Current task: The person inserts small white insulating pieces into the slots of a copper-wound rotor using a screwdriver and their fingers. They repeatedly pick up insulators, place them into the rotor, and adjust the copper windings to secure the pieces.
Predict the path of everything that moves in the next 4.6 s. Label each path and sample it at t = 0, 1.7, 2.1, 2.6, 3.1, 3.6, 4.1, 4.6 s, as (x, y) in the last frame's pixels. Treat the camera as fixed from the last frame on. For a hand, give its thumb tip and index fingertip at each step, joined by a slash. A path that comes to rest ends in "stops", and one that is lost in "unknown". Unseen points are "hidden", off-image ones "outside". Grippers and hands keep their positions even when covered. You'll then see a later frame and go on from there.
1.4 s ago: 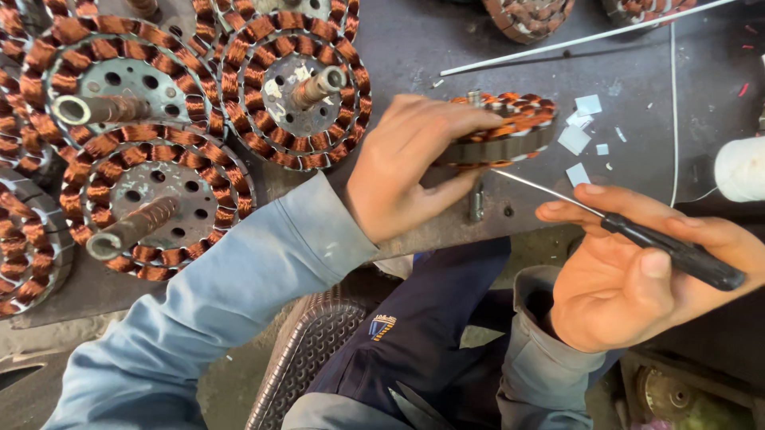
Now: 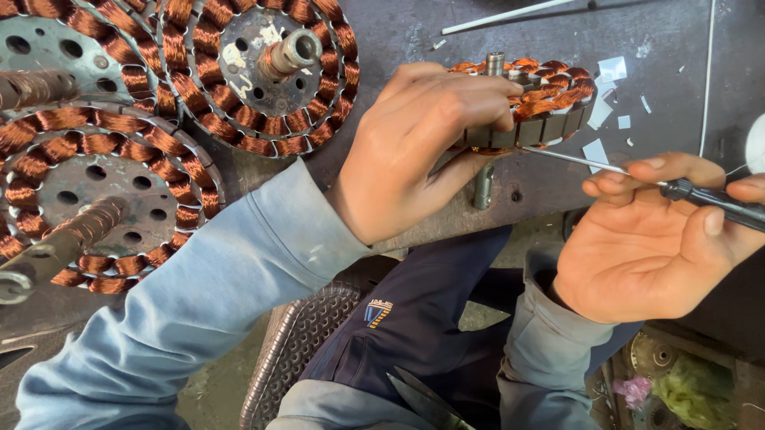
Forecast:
copper-wound rotor with steel shaft: (516, 110) hidden (516, 128) (534, 128) (533, 130) (529, 129) (524, 123) (522, 135)
black-handled screwdriver: (675, 189) hidden (530, 293) (564, 279) (671, 259) (672, 244) (577, 260) (674, 276)
left hand: (488, 162)/(501, 113) (510, 150)/(528, 140) (476, 158)/(514, 122) (499, 159)/(523, 125) (517, 179)/(522, 126) (511, 170)/(535, 113) (510, 162)/(524, 112) (517, 174)/(536, 121)
right hand: (699, 218)/(716, 194) (431, 173)/(433, 147) (542, 205)/(554, 218) (561, 225)/(591, 236) (617, 227)/(652, 200) (711, 233)/(673, 181) (616, 237)/(601, 210) (679, 232)/(638, 204)

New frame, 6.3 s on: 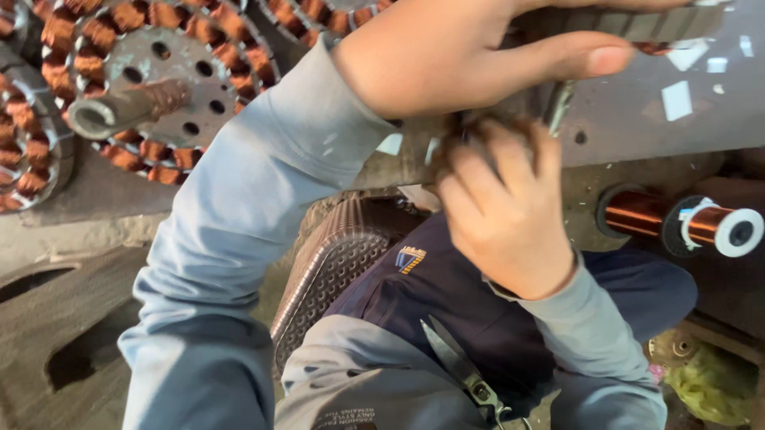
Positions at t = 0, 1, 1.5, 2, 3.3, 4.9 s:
copper-wound rotor with steel shaft: hidden outside (636, 1) outside outside hidden
small white insulating piece: (390, 145) (662, 55) (658, 47) (648, 53) (644, 30) hidden
right hand: (444, 189)/(445, 158) (653, 56)/(689, 47) (662, 50)/(688, 52) (644, 53)/(666, 60) (634, 68)/(637, 43) unknown

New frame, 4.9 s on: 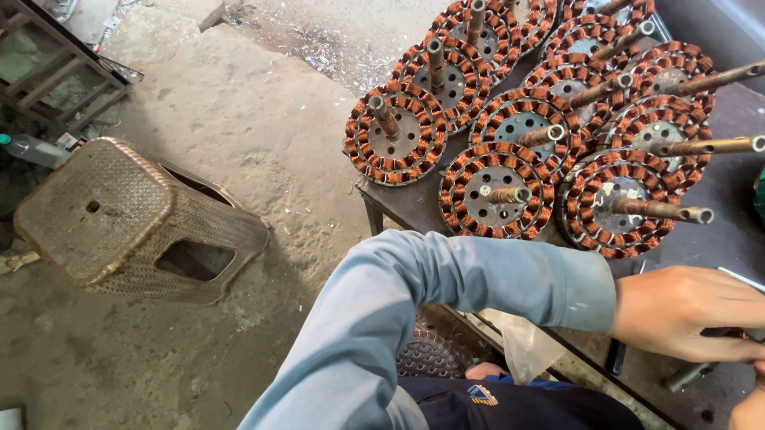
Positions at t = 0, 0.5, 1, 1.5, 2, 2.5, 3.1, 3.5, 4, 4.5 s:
black-handled screwdriver: (622, 334) (622, 334) (622, 334) (619, 332) (655, 367) outside outside outside outside outside
left hand: (750, 359)/(754, 337) (762, 360)/outside outside outside outside (730, 335)/outside (748, 343)/outside outside outside outside

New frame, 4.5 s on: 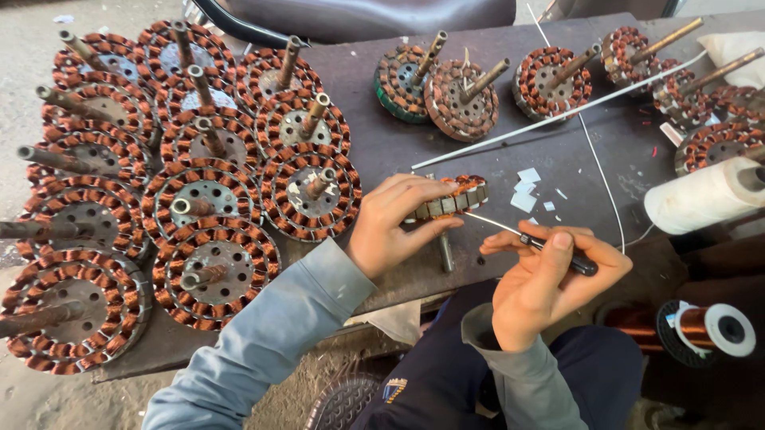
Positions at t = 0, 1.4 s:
black-handled screwdriver: (532, 241) (487, 259)
right hand: (563, 237)/(574, 238) (495, 264)/(515, 259)

